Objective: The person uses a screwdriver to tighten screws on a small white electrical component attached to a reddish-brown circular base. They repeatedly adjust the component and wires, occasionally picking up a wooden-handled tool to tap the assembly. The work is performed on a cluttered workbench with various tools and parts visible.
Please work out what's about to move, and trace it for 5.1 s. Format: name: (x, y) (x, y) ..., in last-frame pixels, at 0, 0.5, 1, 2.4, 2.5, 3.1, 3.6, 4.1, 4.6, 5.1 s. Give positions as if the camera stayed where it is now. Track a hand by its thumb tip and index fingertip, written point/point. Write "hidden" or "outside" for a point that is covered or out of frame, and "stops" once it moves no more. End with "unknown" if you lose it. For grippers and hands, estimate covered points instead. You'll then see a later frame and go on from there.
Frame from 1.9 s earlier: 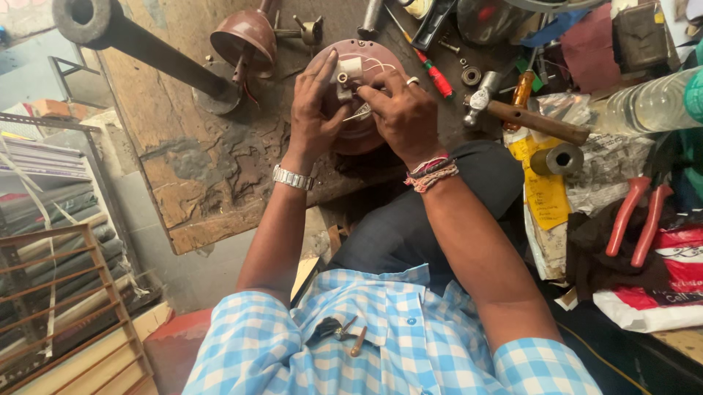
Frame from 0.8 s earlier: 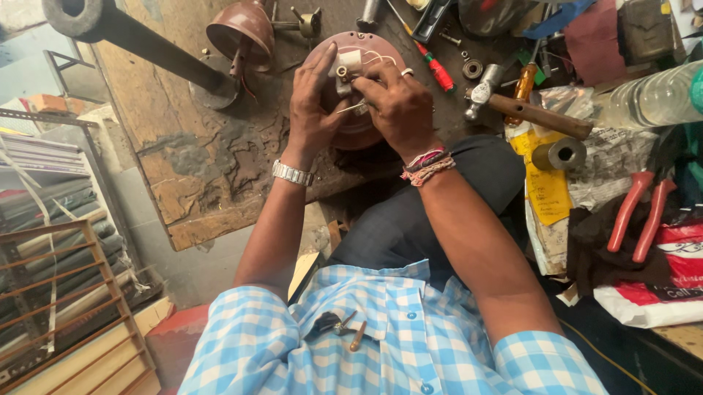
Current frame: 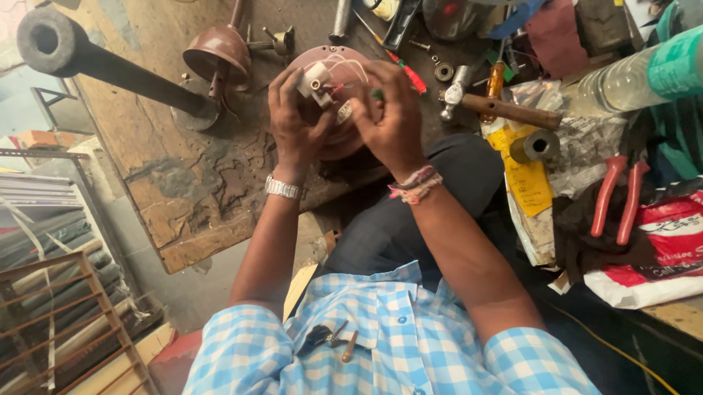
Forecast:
small white cylindrical capacitor: (314, 75) (316, 80) (315, 78) (315, 80) (314, 81) (314, 88) (314, 86) (319, 86) (320, 89) (323, 85)
green-handled screwdriver: (378, 95) (366, 116) (359, 111) (366, 116) (364, 116) (362, 119) (349, 117) (351, 121) (362, 135) (372, 122)
left hand: (329, 107)/(299, 68) (340, 98)/(304, 73) (339, 100)/(305, 71) (336, 105)/(305, 74) (337, 106)/(307, 77) (337, 111)/(307, 81) (336, 111)/(307, 79) (335, 112)/(310, 78) (337, 118)/(314, 80) (335, 115)/(314, 74)
right hand: (357, 99)/(367, 68) (366, 123)/(369, 109) (360, 116)/(360, 103) (358, 119)/(368, 107) (363, 111)/(369, 109) (357, 125)/(365, 112) (354, 127)/(355, 115) (355, 133)/(356, 120) (361, 121)/(354, 126) (354, 120)/(352, 100)

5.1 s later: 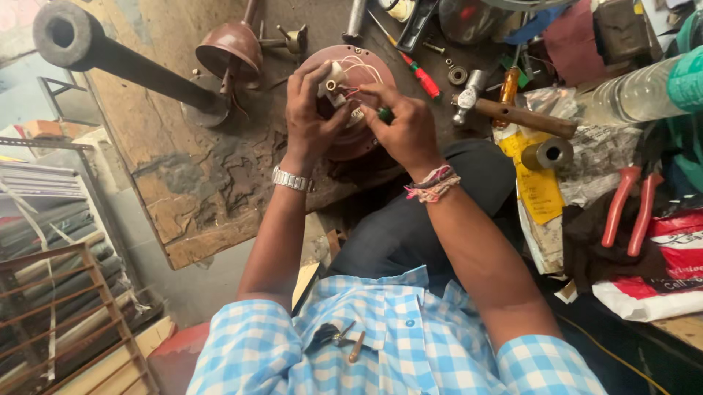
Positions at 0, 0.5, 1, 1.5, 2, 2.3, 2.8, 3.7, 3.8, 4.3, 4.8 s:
green-handled screwdriver: (384, 113) (375, 112) (388, 102) (372, 111) (359, 104) (356, 97) (361, 115) (379, 130) (381, 128) (381, 127) (394, 111)
left hand: (346, 105)/(326, 62) (350, 109)/(333, 69) (349, 100)/(324, 64) (346, 91)/(317, 61) (347, 91)/(315, 60) (346, 93)/(319, 61) (342, 101)/(317, 67) (355, 98)/(326, 66) stops
right hand: (366, 110)/(365, 89) (357, 101)/(356, 91) (363, 105)/(378, 78) (367, 117)/(366, 99) (362, 117)/(360, 99) (367, 111)/(361, 94) (362, 108)/(356, 105) (365, 133)/(367, 125) (366, 132)/(366, 121) (367, 133)/(367, 120) (381, 106)/(377, 105)

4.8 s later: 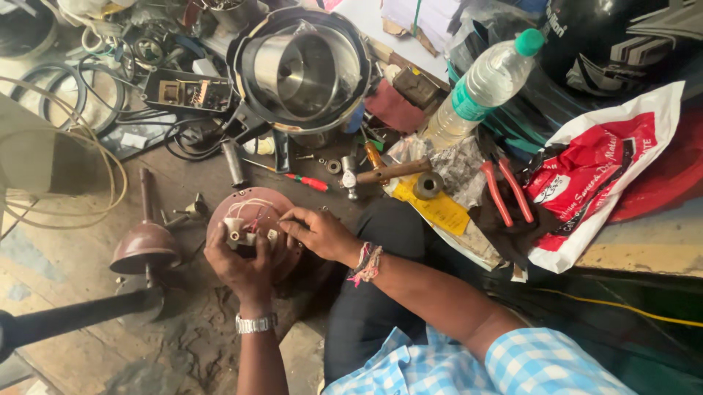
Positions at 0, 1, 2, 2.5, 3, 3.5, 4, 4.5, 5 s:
green-handled screwdriver: (295, 223) (281, 221) (312, 193) (297, 204) (288, 209) (287, 207) (296, 200) stops
right hand: (283, 226)/(281, 226) (269, 223)/(269, 214) (298, 194)/(300, 191) (280, 212)/(283, 203) (273, 207)/(277, 202) stops

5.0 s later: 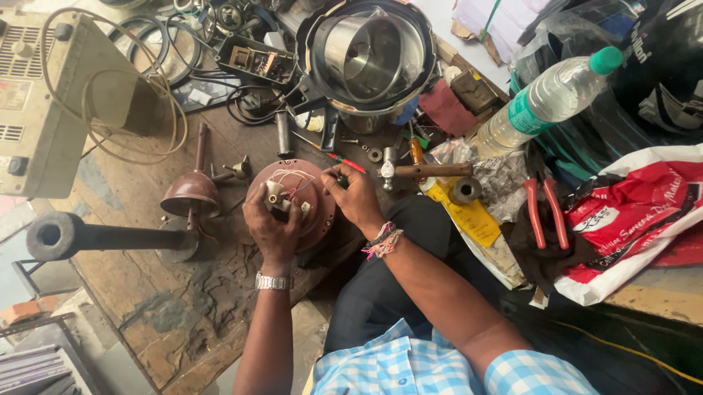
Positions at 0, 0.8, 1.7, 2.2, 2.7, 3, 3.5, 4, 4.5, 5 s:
small white cylindrical capacitor: (272, 189) (272, 189) (272, 189) (269, 192) (270, 192) (271, 191) (273, 189) (271, 189) (271, 190) (272, 206)
left hand: (295, 202)/(264, 184) (295, 203)/(263, 184) (294, 202)/(264, 184) (294, 203)/(259, 192) (296, 202)/(260, 192) (295, 204)/(261, 190) (296, 203)/(261, 187) (295, 203)/(260, 191) (293, 204)/(260, 185) (294, 215)/(261, 202)

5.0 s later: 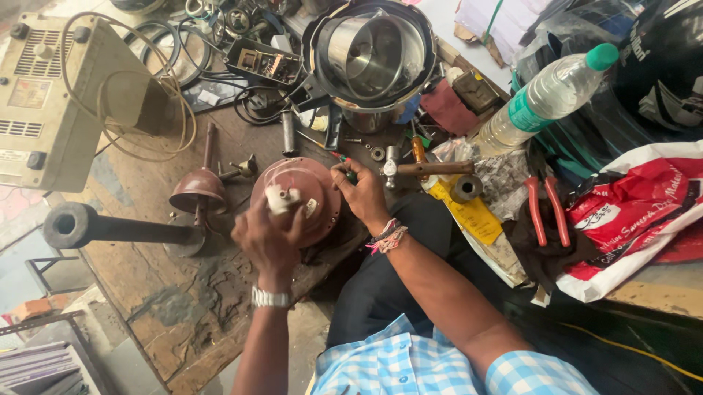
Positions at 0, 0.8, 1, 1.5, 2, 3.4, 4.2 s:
small white cylindrical capacitor: (276, 199) (298, 199) (298, 199) hidden hidden hidden hidden
green-handled screwdriver: (350, 174) (356, 174) (355, 173) (367, 162) (367, 160) (356, 166) (350, 166)
left hand: (298, 211)/(266, 197) (300, 226)/(293, 224) (276, 199)/(265, 194) (323, 143)/(300, 116) (339, 150)/(325, 122) (312, 147)/(289, 137) (296, 139)/(276, 132)
right hand: (334, 172)/(333, 174) (339, 170)/(338, 171) (339, 169)/(337, 170) (350, 157)/(347, 158) (348, 153)/(346, 155) (340, 164)/(338, 165) (342, 172)/(342, 153)

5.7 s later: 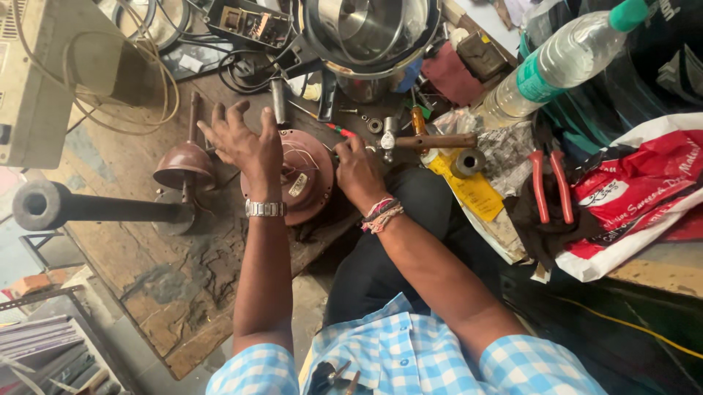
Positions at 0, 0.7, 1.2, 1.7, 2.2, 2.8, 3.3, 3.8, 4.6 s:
tan oil bottle with red nozzle: hidden hidden hidden hidden hidden (469, 103) (346, 191) (354, 177) (313, 164)
left hand: (268, 113)/(248, 104) (268, 116)/(245, 107) (275, 117)/(253, 106) (277, 117)/(253, 107) (272, 116)/(248, 108) (262, 241)/(243, 236) (261, 230)/(268, 226) (265, 216)/(267, 220) (263, 199)/(265, 192)
right hand: (344, 160)/(336, 151) (403, 104)/(413, 99) (395, 97)/(428, 74) (402, 85)/(420, 76) (399, 103)/(420, 86) (464, 130)/(487, 102) (347, 200)/(353, 176) (352, 188)/(367, 165) (312, 176)/(319, 152)

